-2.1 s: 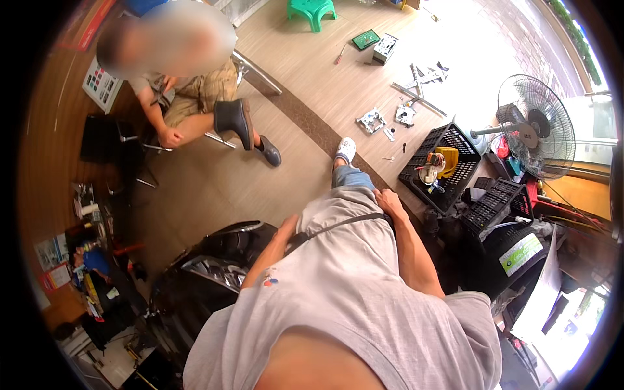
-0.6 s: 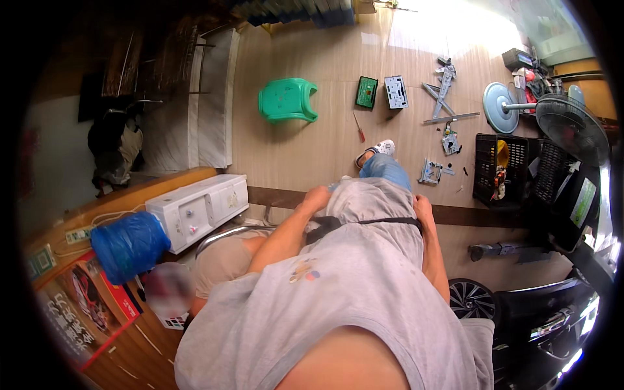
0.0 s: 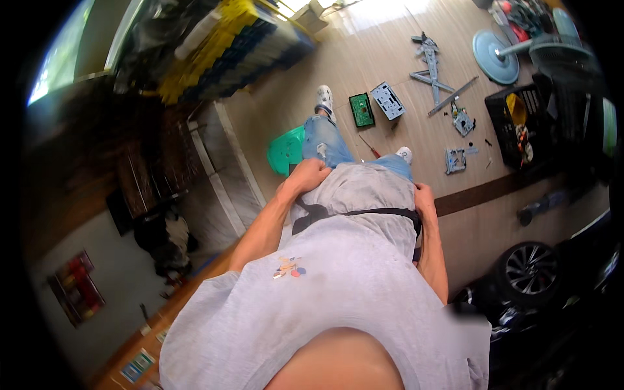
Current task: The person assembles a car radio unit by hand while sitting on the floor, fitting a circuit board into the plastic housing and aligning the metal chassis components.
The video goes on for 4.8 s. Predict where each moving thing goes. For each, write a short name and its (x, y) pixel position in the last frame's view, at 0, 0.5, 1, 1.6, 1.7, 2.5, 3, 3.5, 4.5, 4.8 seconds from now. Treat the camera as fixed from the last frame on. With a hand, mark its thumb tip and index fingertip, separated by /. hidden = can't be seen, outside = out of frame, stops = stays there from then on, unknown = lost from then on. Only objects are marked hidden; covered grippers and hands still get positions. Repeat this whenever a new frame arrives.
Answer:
black radio faceplate with green circuit board: (362, 110) (362, 110) (362, 110) (362, 110) (362, 110) (362, 110) (362, 110) (357, 119) (344, 134) (337, 133)
left hand: (330, 170)/(320, 176) (267, 123)/(257, 121) (288, 154)/(282, 150) (347, 122)/(342, 115) (345, 123)/(342, 116) (353, 111)/(353, 105) (345, 94)/(347, 88) (350, 102)/(352, 95) (377, 120)/(385, 109) (370, 124)/(385, 114)
right hand: (410, 182)/(411, 184) (321, 216)/(325, 214) (308, 233)/(309, 236) (359, 141)/(365, 138) (361, 141)/(367, 138) (363, 139)/(370, 138) (371, 122)/(384, 122) (372, 124)/(382, 129) (381, 151)/(382, 156) (373, 155)/(378, 156)

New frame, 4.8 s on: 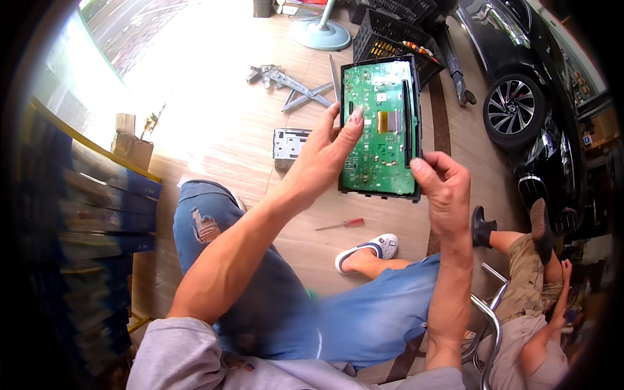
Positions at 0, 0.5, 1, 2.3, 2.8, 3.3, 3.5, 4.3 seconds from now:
black radio faceplate with green circuit board: (380, 128) (362, 141) (360, 145) (353, 164) (350, 163) (355, 170) (373, 198) (383, 214)
left hand: (357, 113)/(340, 103) (345, 122)/(358, 127) (359, 140)/(360, 128) (348, 143)/(367, 149) (345, 143)/(364, 149) (346, 143)/(365, 155) (356, 162)/(377, 178) (355, 156)/(374, 158)
right hand: (413, 161)/(409, 164) (407, 190)/(413, 194) (412, 158)/(404, 155) (415, 162)/(407, 167) (412, 162)/(404, 168) (428, 152)/(412, 171) (453, 131)/(437, 124) (446, 135)/(405, 113)

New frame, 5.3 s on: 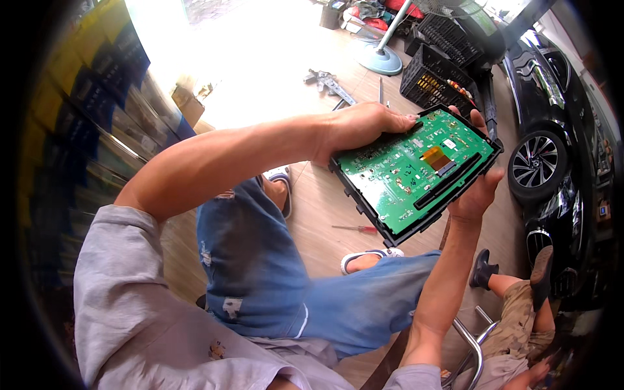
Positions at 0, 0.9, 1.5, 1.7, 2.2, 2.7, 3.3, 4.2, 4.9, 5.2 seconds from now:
black radio faceplate with green circuit board: (416, 174) (398, 171) (387, 215) (381, 212) (381, 208) (395, 202) (381, 181) (363, 184) (354, 178) (354, 174)
silver metal radio chassis: (340, 146) (340, 146) (344, 150) (345, 152) (346, 170) (345, 173) (337, 174) (337, 174) (336, 165) (340, 159)
left hand: (413, 120)/(417, 141) (380, 143)/(382, 159) (350, 142)/(336, 146) (346, 141)/(340, 148) (335, 175)/(329, 169) (338, 182)/(329, 185) (313, 200)/(308, 200) (304, 199)/(301, 200) (342, 175)/(336, 177) (347, 167)/(333, 172)
right hand: (502, 172)/(467, 109) (433, 148)/(412, 134) (411, 195)/(389, 181) (401, 190)/(381, 180) (408, 185)/(389, 170) (423, 170)/(405, 161) (375, 142)/(390, 140) (362, 143)/(374, 142) (372, 175)/(375, 186) (375, 177)/(376, 189)

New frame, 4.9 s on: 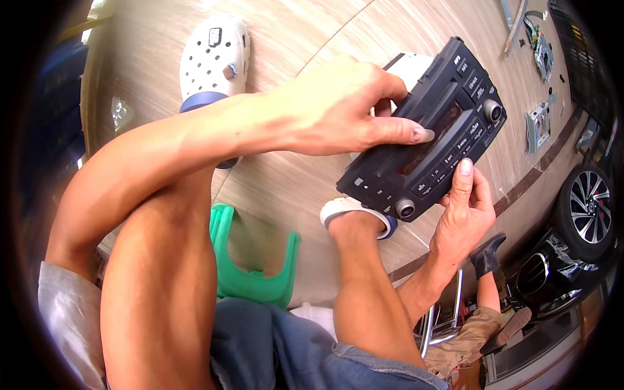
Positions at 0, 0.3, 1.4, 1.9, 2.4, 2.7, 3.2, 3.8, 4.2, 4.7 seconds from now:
black radio faceplate with green circuit board: (432, 136) (440, 143) (427, 138) (423, 135) (420, 136) (421, 137) (454, 156) (441, 145) (440, 144) (454, 156)
silver metal radio chassis: (408, 76) (425, 79) (386, 101) (386, 98) (378, 98) (357, 103) (338, 101) (341, 100) (328, 106) (319, 105)
left hand: (412, 135)/(395, 110) (437, 147)/(395, 117) (375, 40)/(351, 42) (399, 74)/(380, 74) (387, 61)/(353, 48) (351, 48)/(323, 48) (264, 34)/(320, 28) (293, 32)/(326, 44) (270, 31)/(306, 45) (251, 21)/(294, 27)
right hand: (468, 156)/(459, 158) (473, 172)/(457, 177) (488, 165)/(462, 136) (487, 150)/(461, 116) (469, 143)/(445, 107) (441, 117)/(423, 93) (449, 110)/(430, 83) (465, 133)/(432, 92) (484, 161)/(449, 99) (506, 159)/(506, 116)

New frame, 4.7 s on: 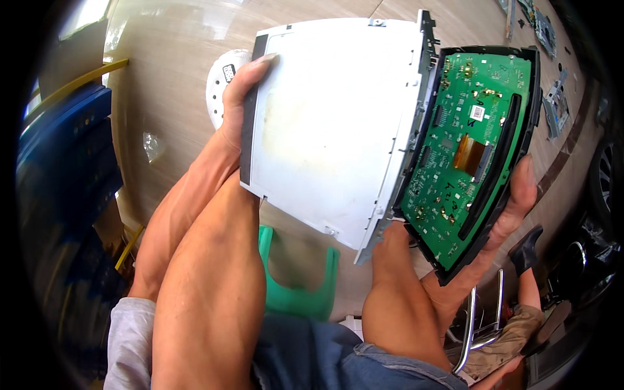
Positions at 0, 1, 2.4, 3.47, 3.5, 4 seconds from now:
silver metal radio chassis: (336, 127) (347, 126) (347, 126) (353, 133) stops
left hand: (259, 58)/(301, 56) (273, 44)/(318, 58) (294, 43)/(294, 57) (279, 43)/(301, 66) stops
right hand: (515, 151)/(514, 105) (497, 146)/(510, 102) (505, 135)/(523, 98) (483, 144)/(471, 101) (485, 136)/(468, 95) (469, 112)/(457, 75)

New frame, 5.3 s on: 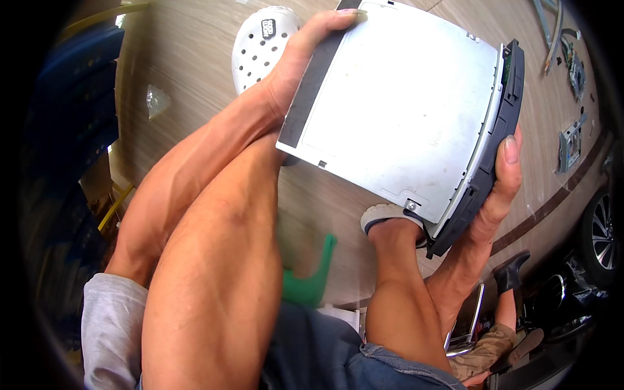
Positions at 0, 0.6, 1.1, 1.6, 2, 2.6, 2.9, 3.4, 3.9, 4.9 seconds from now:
black radio faceplate with green circuit board: (489, 156) (488, 166) (482, 170) (483, 174) (486, 174) (520, 203) (504, 189) (512, 200) (502, 200) (511, 205)
silver metal radio chassis: (392, 115) (397, 121) (391, 117) (396, 115) (394, 113) (434, 115) (415, 105) (387, 104) (376, 108) hidden
left hand: (353, 18)/(375, 49) (365, 17)/(390, 55) (352, 21)/(379, 56) (347, 20)/(377, 49) (348, 23)/(378, 53) (322, 75)/outside (297, 91)/outside (249, 139)/outside (250, 133)/outside unknown
right hand: (517, 146)/(499, 96) (508, 154)/(493, 103) (498, 162)/(490, 107) (493, 169)/(501, 114) (498, 168)/(500, 107) (472, 255)/(534, 153) (438, 242)/(534, 143) (412, 280)/(555, 168) (409, 275)/(541, 159) (411, 279)/(547, 160)

